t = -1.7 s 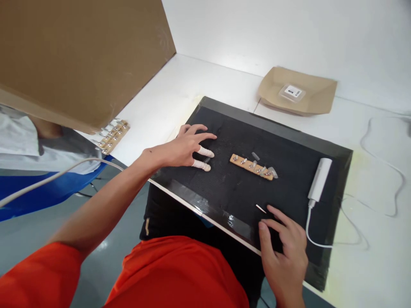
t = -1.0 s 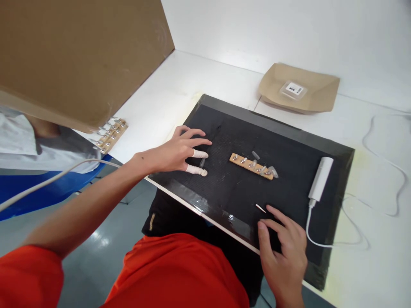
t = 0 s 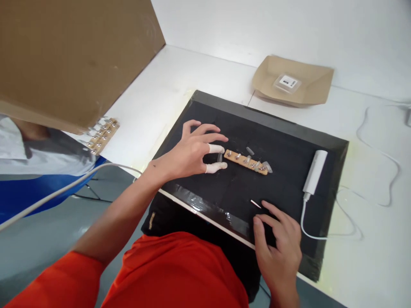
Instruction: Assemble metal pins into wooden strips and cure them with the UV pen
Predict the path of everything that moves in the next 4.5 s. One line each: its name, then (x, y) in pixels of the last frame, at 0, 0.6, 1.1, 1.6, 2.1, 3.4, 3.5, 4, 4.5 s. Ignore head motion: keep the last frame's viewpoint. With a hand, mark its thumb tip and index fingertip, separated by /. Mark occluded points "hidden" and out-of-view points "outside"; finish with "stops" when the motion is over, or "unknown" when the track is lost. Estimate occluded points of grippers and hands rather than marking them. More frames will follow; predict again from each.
small clear plastic cap: (220, 157) (230, 151) stops
left hand: (224, 163)/(221, 156) (232, 156)/(232, 152) (230, 169)/(236, 142) (248, 115)/(241, 110) (257, 144)/(241, 145) (243, 166)/(237, 150) (241, 161)/(235, 150) (237, 155)/(239, 158) unknown
right hand: (257, 217)/(256, 217) (257, 216)/(256, 215) (257, 217)/(256, 216) (260, 219)/(260, 217) (265, 217)/(264, 215) (268, 219)/(265, 219) stops

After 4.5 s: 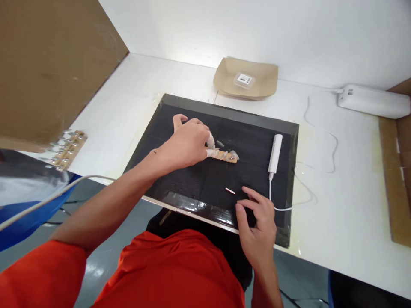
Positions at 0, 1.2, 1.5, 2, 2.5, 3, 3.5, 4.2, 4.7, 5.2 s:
small clear plastic cap: hidden (236, 181) (205, 178) (197, 171) (206, 184) (224, 156) (216, 154) stops
right hand: (240, 204)/(237, 204) (232, 187)/(238, 177) (211, 182)/(210, 177) (203, 177)/(197, 162) (211, 188)/(207, 178) (227, 159)/(227, 153) (221, 156)/(217, 150) (219, 158)/(218, 148) (218, 155)/(216, 149) (217, 158)/(218, 143)

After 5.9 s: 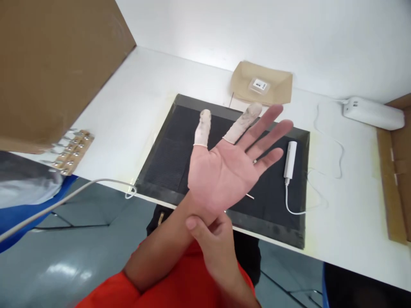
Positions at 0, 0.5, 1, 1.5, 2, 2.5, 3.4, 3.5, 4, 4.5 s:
small clear plastic cap: (238, 149) (238, 149) (238, 149) (238, 149) (237, 149) (240, 145) (228, 154) stops
left hand: (204, 103)/(276, 111) (207, 69)/(272, 139) (213, 73)/(283, 135) (205, 14)/(250, 29) (219, 48)/(224, 68) (230, 68)/(227, 64) (229, 78)/(223, 73) (230, 79)/(225, 76) unknown
right hand: (182, 218)/(186, 208) (193, 237)/(191, 222) (179, 241)/(185, 218) (262, 152)/(256, 142) (239, 154)/(232, 148) (241, 145)/(239, 138) (230, 157)/(228, 150) (230, 159)/(229, 148) (230, 159)/(232, 145) (266, 154)/(263, 143)

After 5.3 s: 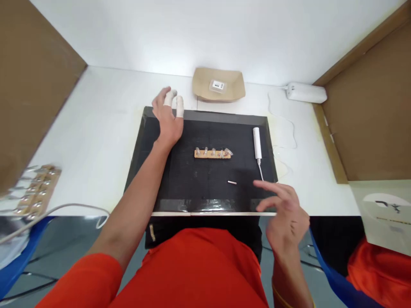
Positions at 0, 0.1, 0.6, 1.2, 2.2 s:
left hand: (183, 97)/(178, 92) (185, 112)/(181, 104) (179, 128)/(176, 120) (180, 132)/(177, 122) (193, 164)/(185, 144)
right hand: (274, 193)/(259, 201) (270, 206)/(263, 207) (244, 214)/(253, 207) (240, 196)/(239, 190) (235, 163)/(245, 131)

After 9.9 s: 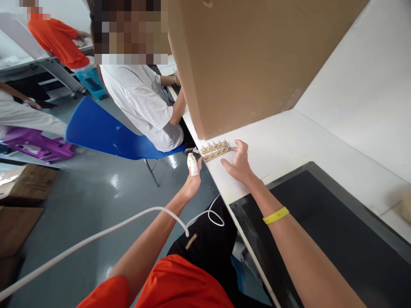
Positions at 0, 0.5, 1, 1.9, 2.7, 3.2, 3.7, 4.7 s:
wooden strip with metal pins: (217, 154) (216, 154) (219, 155) (318, 181) (258, 139) (263, 130) stops
right hand: (223, 160)/(233, 139) (223, 160)/(233, 140) (227, 161)/(238, 142) (328, 201)/(368, 191) (263, 148)/(282, 132) (266, 135)/(283, 118) (258, 145)/(268, 128) (234, 147)/(233, 128)

